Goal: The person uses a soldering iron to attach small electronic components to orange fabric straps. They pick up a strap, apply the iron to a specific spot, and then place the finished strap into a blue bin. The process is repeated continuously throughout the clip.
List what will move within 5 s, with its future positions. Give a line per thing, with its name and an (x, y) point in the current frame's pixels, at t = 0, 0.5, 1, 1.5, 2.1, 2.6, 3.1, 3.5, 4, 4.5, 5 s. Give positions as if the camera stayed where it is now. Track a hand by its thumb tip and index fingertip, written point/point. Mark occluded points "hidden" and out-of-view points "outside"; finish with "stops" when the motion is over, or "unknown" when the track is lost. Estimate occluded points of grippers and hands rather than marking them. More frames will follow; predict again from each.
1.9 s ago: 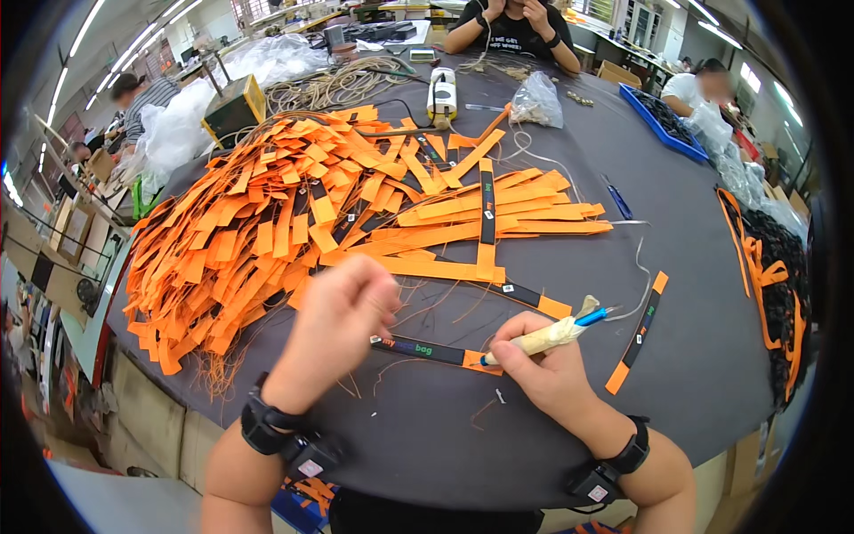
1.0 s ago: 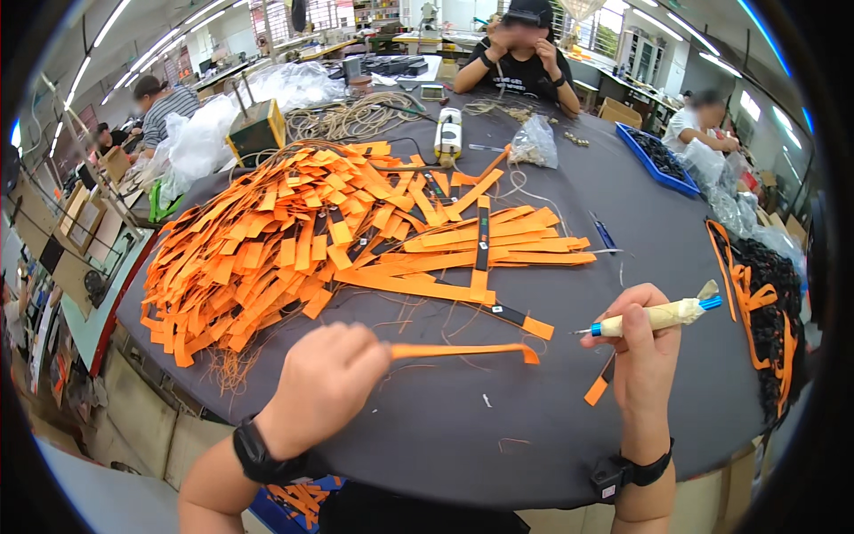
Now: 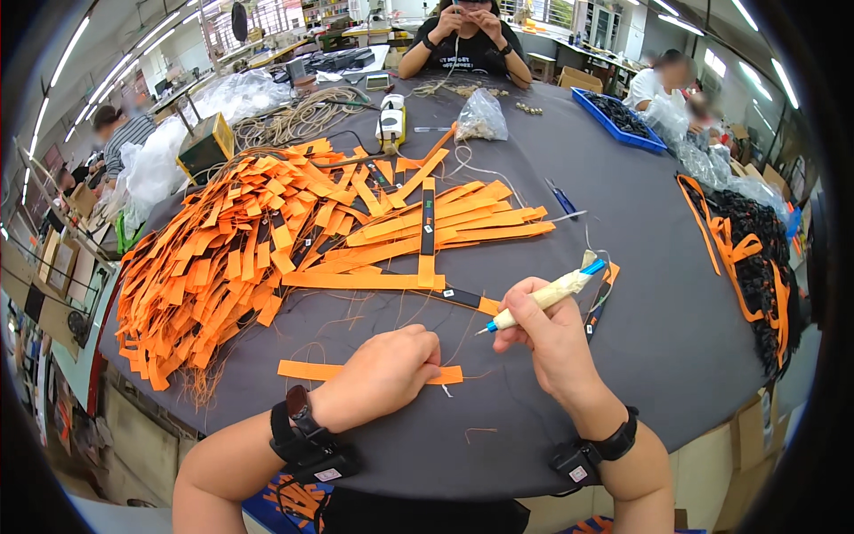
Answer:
tape-wrapped blue soldering iron: (542, 298) (500, 333) (491, 345) (504, 334) (528, 312) (525, 318) (527, 317) (525, 322) (493, 353) stops
orange strap with black label: (371, 374) (370, 367) (356, 365) (354, 365) (366, 366) (367, 364) (370, 371) (367, 370) (356, 370) stops
left hand: (437, 370)/(427, 362) (424, 362)/(416, 360) (424, 353)/(416, 355) (424, 355)/(426, 350) (437, 387)/(425, 378) (429, 377)/(423, 370) (432, 382)/(430, 368) (428, 373)/(420, 366) (425, 353)/(418, 359) unknown
right hand: (512, 291)/(503, 305) (454, 344)/(457, 347) (445, 358)/(450, 360) (466, 338)/(466, 348) (500, 306)/(492, 321) (492, 316)/(485, 327) (497, 313)/(489, 324) (490, 323)/(483, 333) (441, 365)/(450, 360) stops

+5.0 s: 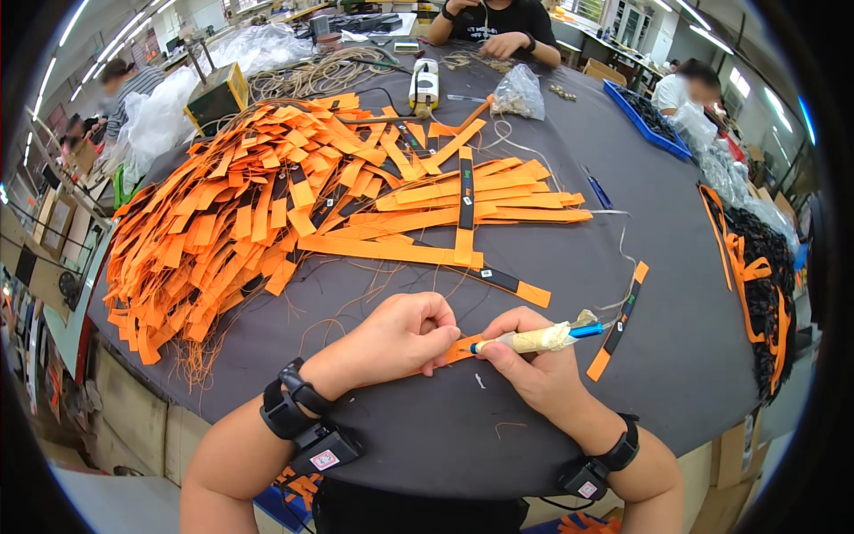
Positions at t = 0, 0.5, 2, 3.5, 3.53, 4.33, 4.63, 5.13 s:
tape-wrapped blue soldering iron: (534, 340) (529, 341) (734, 270) hidden hidden (784, 231) (773, 221) (623, 277)
orange strap with black label: (395, 366) (392, 367) (406, 348) (645, 342) stops
orange strap with black label: (467, 199) (467, 199) (467, 199) (467, 199) (467, 199) (461, 197) (473, 182) (328, 385)
left hand: (459, 335)/(449, 339) (461, 333)/(451, 338) (327, 379)/(325, 375) (583, 354)/(603, 305) (557, 329)/(575, 280) (462, 213)/(450, 199) (474, 204)/(472, 177) (357, 385)/(361, 352)
right hand: (481, 350)/(486, 343) (477, 349)/(483, 342) (739, 240)/(713, 247) unknown

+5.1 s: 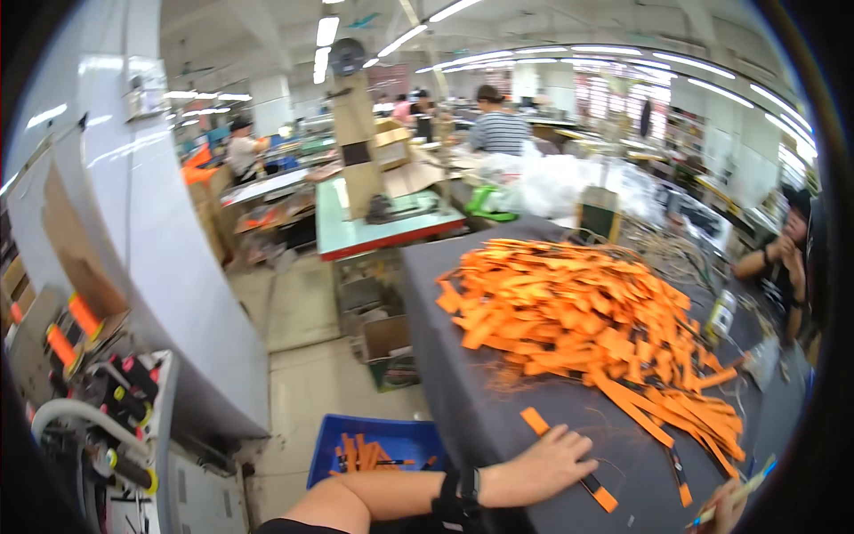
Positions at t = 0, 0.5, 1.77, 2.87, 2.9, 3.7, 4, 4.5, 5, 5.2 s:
tape-wrapped blue soldering iron: (737, 494) (661, 512) (634, 499) (626, 505) (626, 504) (629, 501) (628, 501) (638, 497) (632, 498) (631, 498)
orange strap with black label: (571, 461) (573, 485) (609, 515) stops
left hand: (572, 475)/(593, 460) (570, 523)/(595, 492) (553, 505)/(561, 498) (562, 499)/(568, 496) (562, 499)/(568, 496) (562, 497)/(566, 494) (563, 491)/(566, 488) (568, 491)/(580, 492) (564, 493)/(572, 489) (565, 494)/(572, 489)
right hand: (725, 493)/(718, 497) (645, 502)/(641, 499) (606, 490)/(602, 495) (592, 498)/(592, 502) (593, 498)/(592, 502) (597, 493)/(594, 502) (600, 491)/(596, 499) (616, 485)/(609, 494) (606, 486)/(599, 494) (605, 485)/(598, 494)

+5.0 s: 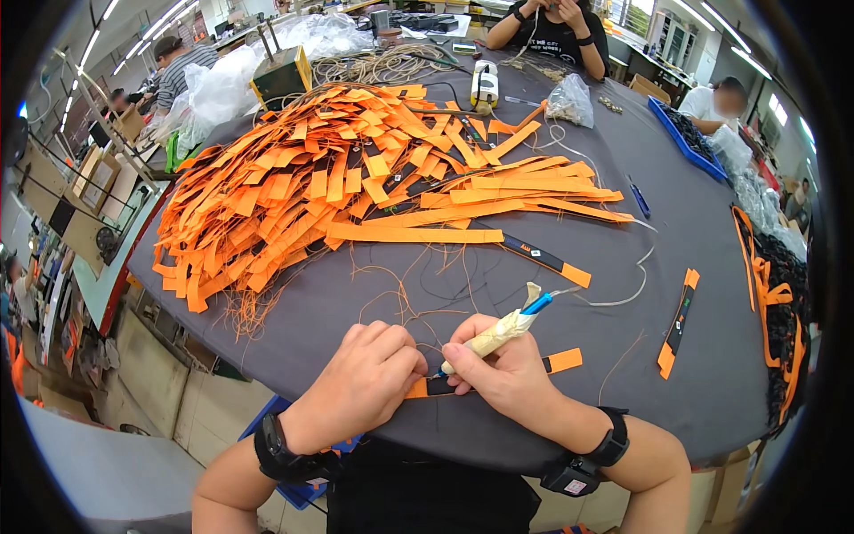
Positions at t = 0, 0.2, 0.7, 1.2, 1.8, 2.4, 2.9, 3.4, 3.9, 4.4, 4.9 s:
tape-wrapped blue soldering iron: (496, 335) (495, 335) (494, 337) (497, 336) (506, 326) (499, 336) (499, 336) (498, 336) (526, 315) (539, 321) (522, 336)
left hand: (414, 377)/(414, 372) (415, 377)/(414, 372) (414, 378)/(415, 373) (415, 377)/(416, 371) (408, 393)/(406, 373) (414, 392)/(405, 375) (416, 392)/(406, 375) (417, 391)/(405, 376) (416, 389)/(406, 374) (414, 399)/(420, 391) (413, 425)/(409, 395)
right hand: (445, 347)/(450, 356) (443, 347)/(449, 357) (443, 351)/(451, 357) (444, 350)/(450, 356) (461, 334)/(463, 343) (447, 349)/(452, 354) (446, 350)/(454, 352) (446, 350)/(453, 354) (486, 315)/(483, 326) (494, 325)/(492, 335) (483, 341)/(479, 355)

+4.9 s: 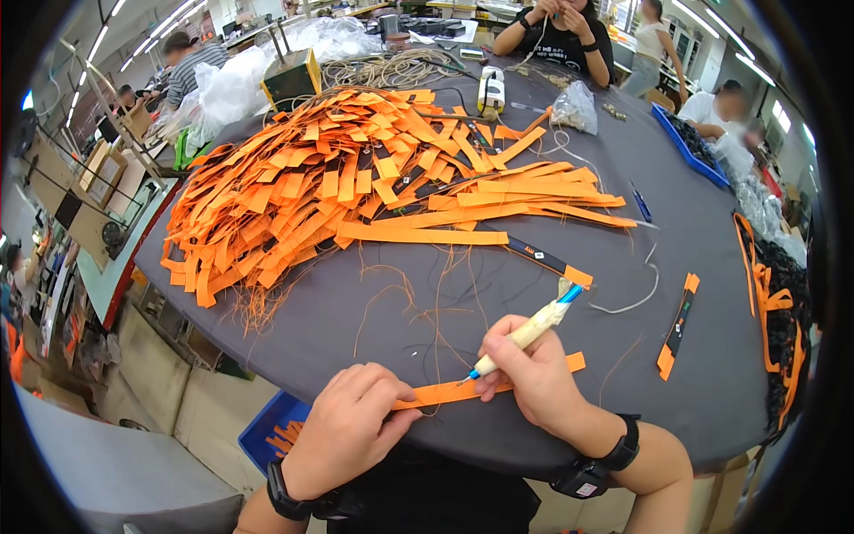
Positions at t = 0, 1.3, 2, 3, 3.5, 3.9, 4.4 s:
tape-wrapped blue soldering iron: (524, 334) (508, 347) (501, 349) (494, 358) (499, 355) (494, 361) (510, 341)
left hand: (418, 420)/(415, 390) (425, 414)/(413, 401) (413, 408)/(407, 403) (415, 407)/(406, 403) (411, 403)/(404, 403) (409, 401)/(403, 403) (352, 363)/(348, 363)
right hand: (487, 338)/(484, 351) (460, 358)/(465, 367) (455, 363)/(462, 371) (448, 377)/(458, 380) (451, 376)/(459, 381) (448, 380)/(458, 386) (465, 354)/(466, 367)

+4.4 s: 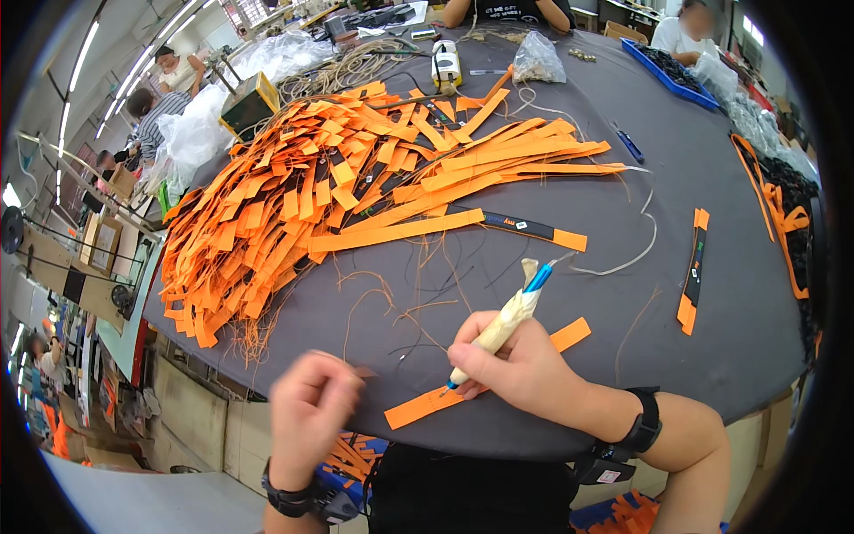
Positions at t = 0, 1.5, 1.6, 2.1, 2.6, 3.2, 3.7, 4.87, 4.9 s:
tape-wrapped blue soldering iron: (499, 328) hidden hidden hidden hidden hidden hidden (578, 298) (579, 298)
orange strap with black label: (492, 376) (717, 276) stops
orange strap with black label: (396, 231) (396, 231) (396, 231) (396, 231) (396, 231) (396, 231) (385, 230) (435, 351) (435, 350)
left hand: (343, 378)/(340, 378) (682, 346)/(680, 307) (661, 358)/(665, 323) (681, 351)/(696, 320) (670, 385)/(671, 381) (295, 336)/(287, 330) (372, 240)/(368, 234) (495, 353)/(491, 342) (495, 352)/(491, 343)

